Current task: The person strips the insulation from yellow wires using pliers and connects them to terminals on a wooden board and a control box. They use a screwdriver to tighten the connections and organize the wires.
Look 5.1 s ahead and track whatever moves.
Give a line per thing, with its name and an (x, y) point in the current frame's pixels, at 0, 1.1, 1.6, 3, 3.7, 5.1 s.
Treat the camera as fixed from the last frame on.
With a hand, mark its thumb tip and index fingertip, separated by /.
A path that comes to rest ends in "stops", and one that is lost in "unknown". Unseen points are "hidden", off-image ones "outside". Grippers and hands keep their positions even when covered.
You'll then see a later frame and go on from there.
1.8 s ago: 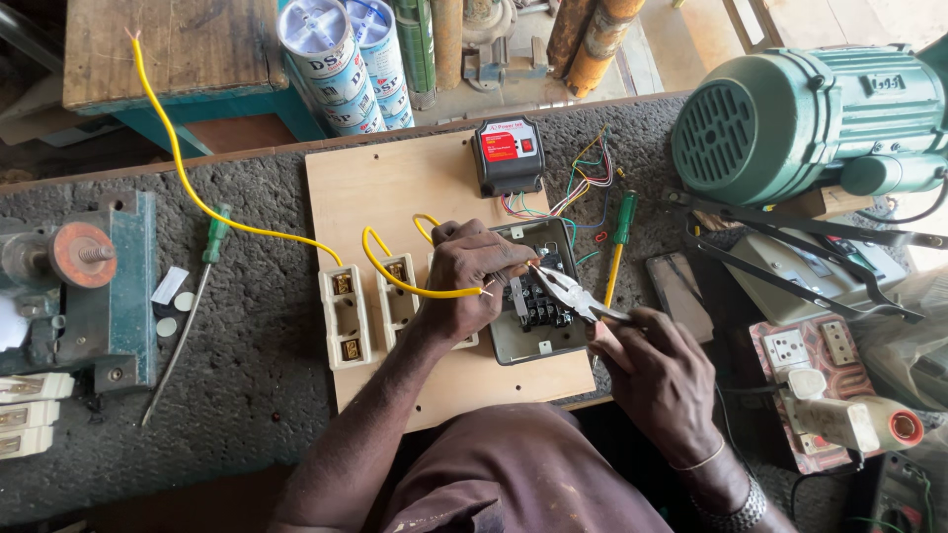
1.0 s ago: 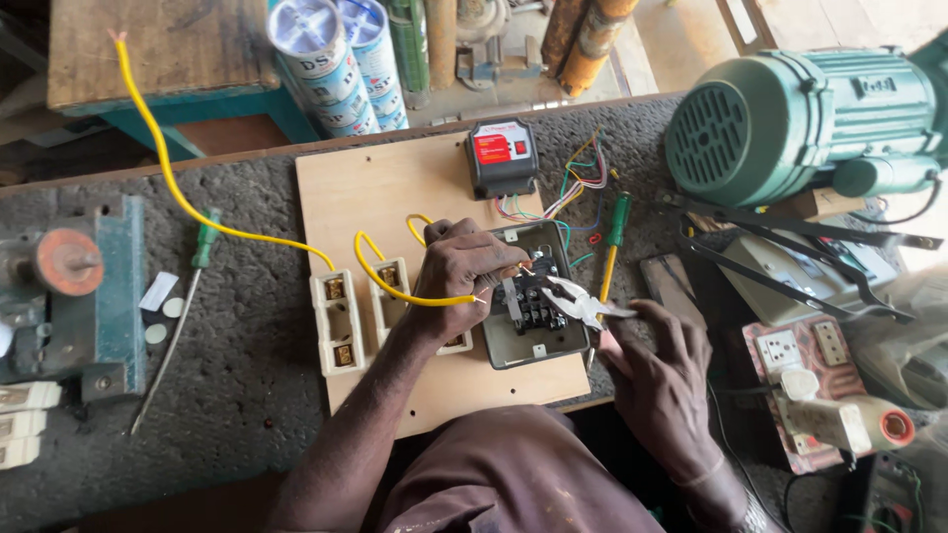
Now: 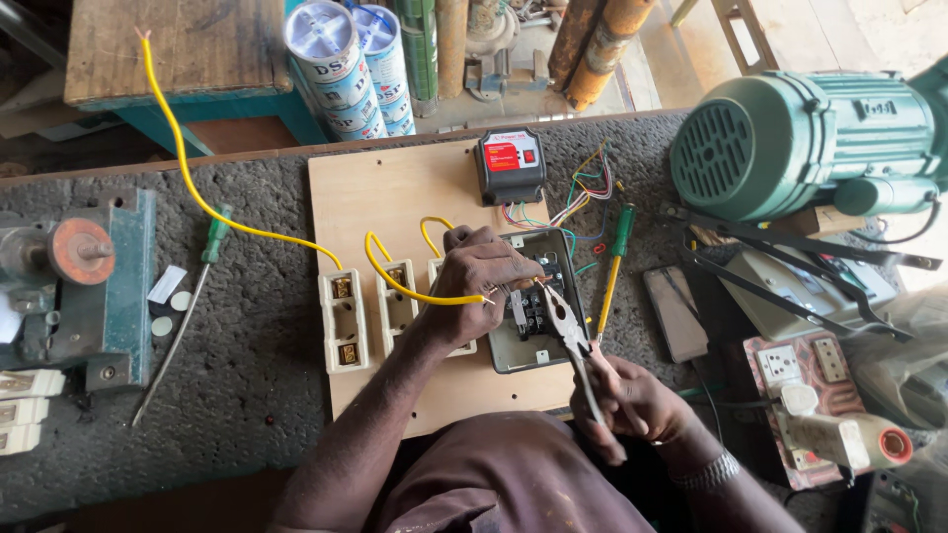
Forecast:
metal pliers with reddish grip: (575, 338) (595, 337) (585, 350) (574, 356) (583, 338) (590, 329)
yellow wire with stripped end: (434, 219) (453, 221) stops
left hand: (516, 277)/(541, 274) (510, 322)/(513, 321) (508, 316)/(511, 317) (516, 318)/(512, 317) (513, 320)/(510, 316) (507, 309)/(517, 309)
right hand: (609, 389)/(588, 397) (617, 360)/(620, 325) (612, 403)/(617, 391) (607, 404)/(588, 396) (604, 371)/(612, 339) (617, 359)/(617, 333)

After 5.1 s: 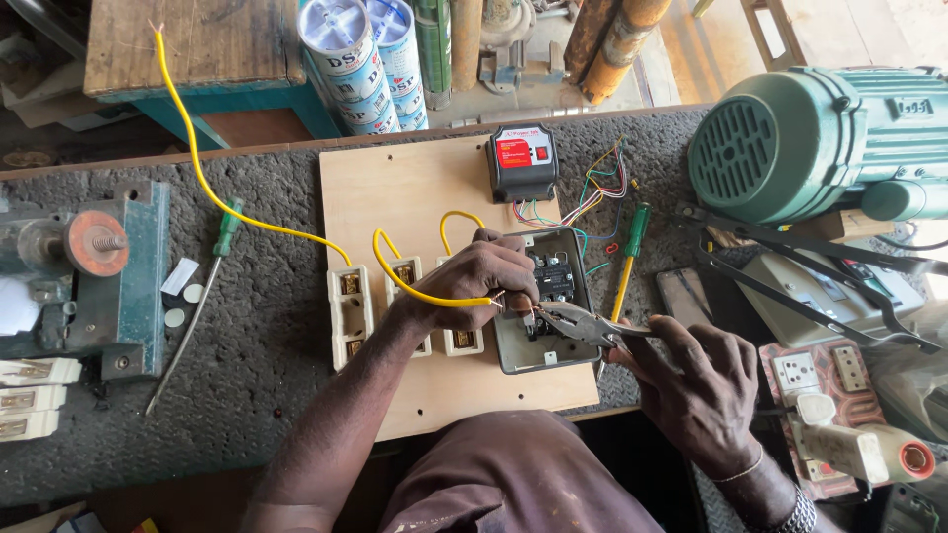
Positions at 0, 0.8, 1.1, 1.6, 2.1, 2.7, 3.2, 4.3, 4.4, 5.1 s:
metal pliers with reddish grip: (598, 329) (599, 328) (593, 355) (606, 321) (598, 325) (594, 323) (587, 319) (598, 310) (594, 311) (584, 339)
right hand: (626, 360)/(627, 333) (635, 356)/(632, 334) (638, 399)/(615, 398) (625, 358)/(636, 322) (638, 364)/(622, 344) (608, 385)/(604, 336) (612, 351)/(618, 316) (624, 346)/(625, 306) (618, 343)/(627, 304) (618, 373)/(608, 380)

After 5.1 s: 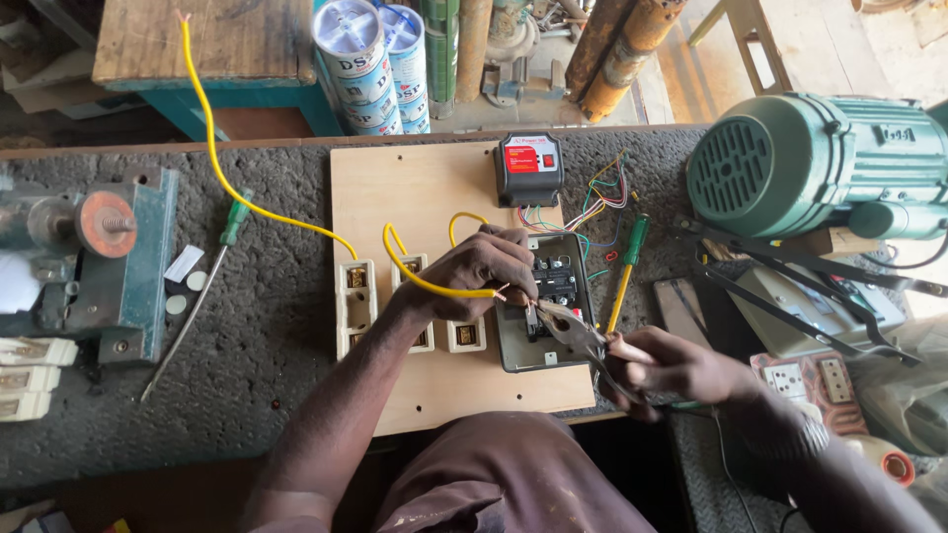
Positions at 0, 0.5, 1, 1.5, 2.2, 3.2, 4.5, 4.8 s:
metal pliers with reddish grip: (592, 345) (617, 303) (610, 308) (597, 340) (674, 256) (689, 220) (563, 113) (563, 113)
screwdriver with green handle and yellow shaft: (627, 274) (627, 274) (627, 274) (627, 274) (627, 274) (649, 318) (662, 228) (682, 261)
yellow wire with stripped end: (470, 215) (478, 212) (478, 212) (478, 212) hidden (527, 257) (514, 196) (514, 196)
left hand: (526, 305)/(531, 302) (531, 303)/(532, 298) (524, 301)/(525, 298) (533, 305)/(528, 299) (502, 280)/(507, 275) (513, 247)/(509, 242) (493, 237)/(504, 228) (499, 242)/(509, 222)
right hand: (625, 379)/(614, 386) (632, 353)/(637, 311) (635, 347)/(632, 320) (635, 360)/(623, 370) (647, 303)/(658, 295) (622, 251)/(657, 215) (692, 292)/(723, 261) (738, 310)/(763, 288)

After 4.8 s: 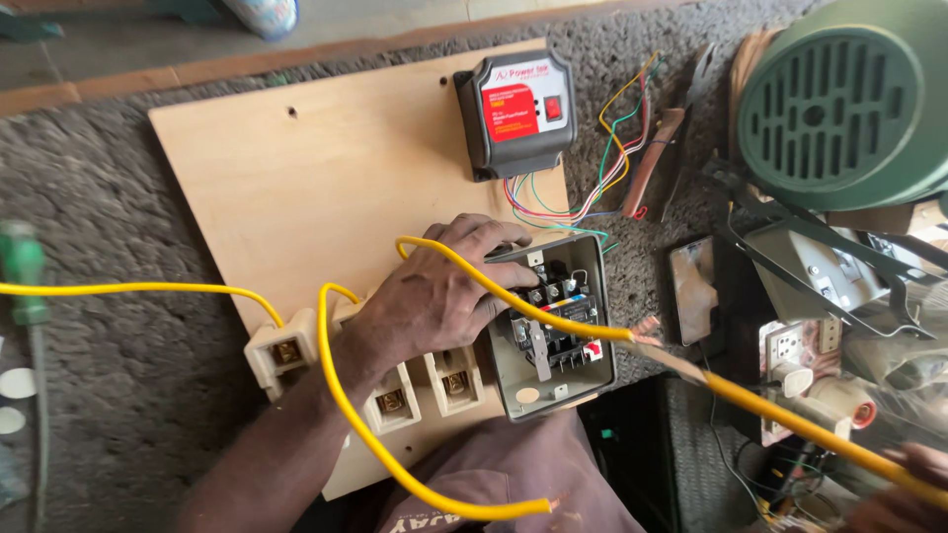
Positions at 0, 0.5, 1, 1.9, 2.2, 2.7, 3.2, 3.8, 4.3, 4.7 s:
screwdriver with green handle and yellow shaft: (815, 434) (740, 453) (758, 458) (720, 424) (726, 418) (616, 376) (703, 400) (724, 420) (721, 415) (702, 403)
left hand: (509, 309)/(529, 282) (522, 311)/(542, 281) (546, 322)/(550, 300) (552, 332)/(548, 308) (556, 330)/(551, 309) (561, 325)/(550, 308) (560, 328)/(579, 305) (563, 324)/(570, 298) stops
right hand: (844, 441)/(889, 408) (811, 456)/(844, 425) (821, 484)/(836, 445) (847, 480)/(851, 451) (910, 482)/(904, 472) (689, 481)/(763, 492) outside/(858, 487) outside/(893, 490) outside/(902, 487) outside/(856, 470)

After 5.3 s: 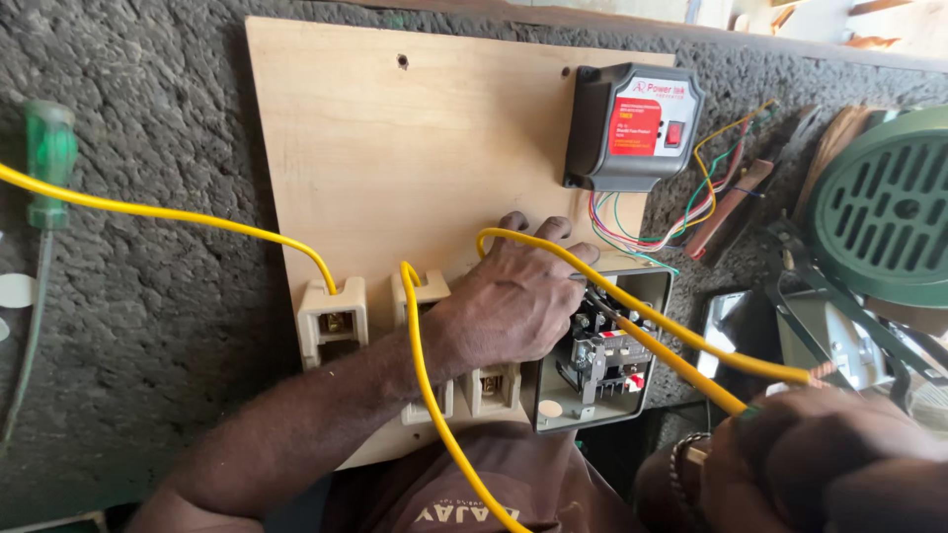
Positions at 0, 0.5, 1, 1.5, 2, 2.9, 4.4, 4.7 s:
screwdriver with green handle and yellow shaft: (714, 391) (725, 353) (738, 364) (797, 400) (795, 452) (760, 449) (807, 509) outside
left hand: (565, 320)/(563, 295) (638, 350)/(710, 319) (690, 402)/(684, 336) (678, 373)/(691, 359) (618, 356)/(645, 353) (616, 352)/(636, 354) (607, 321)/(626, 304) (637, 424)/(709, 431)
right hand: (823, 424)/(837, 436) (893, 382)/(932, 374) (810, 406)/(919, 384) (833, 441)/(810, 380) (868, 501)/(818, 451) (898, 526)/(827, 475) outside outside

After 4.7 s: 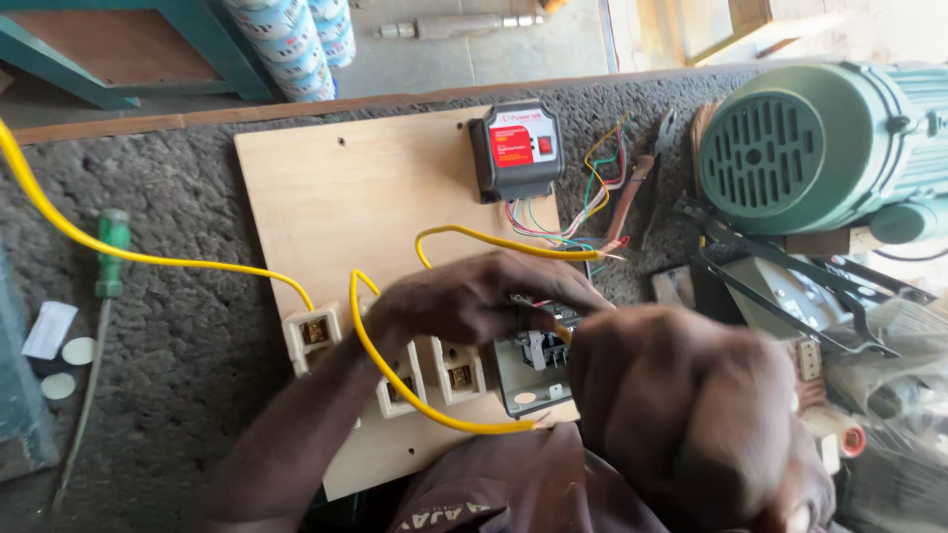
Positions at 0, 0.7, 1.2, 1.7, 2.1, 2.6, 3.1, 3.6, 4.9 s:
screwdriver with green handle and yellow shaft: (564, 333) (625, 351) (627, 349) (661, 357) (813, 376) (632, 276) (586, 278) stops
left hand: (547, 331)/(589, 315) (608, 373)/(617, 314) (567, 346)/(582, 291) (518, 275)/(514, 254) (528, 278)/(534, 255) (519, 284)/(521, 279) (523, 284)/(530, 249) (509, 294)/(519, 296) (520, 295)/(511, 301)
right hand: (804, 462)/(708, 430) (588, 362)/(620, 300) (587, 353)/(596, 326) (597, 339)/(608, 329) (754, 359)/(766, 339) (621, 301)/(624, 287) (587, 303)/(586, 297) stops

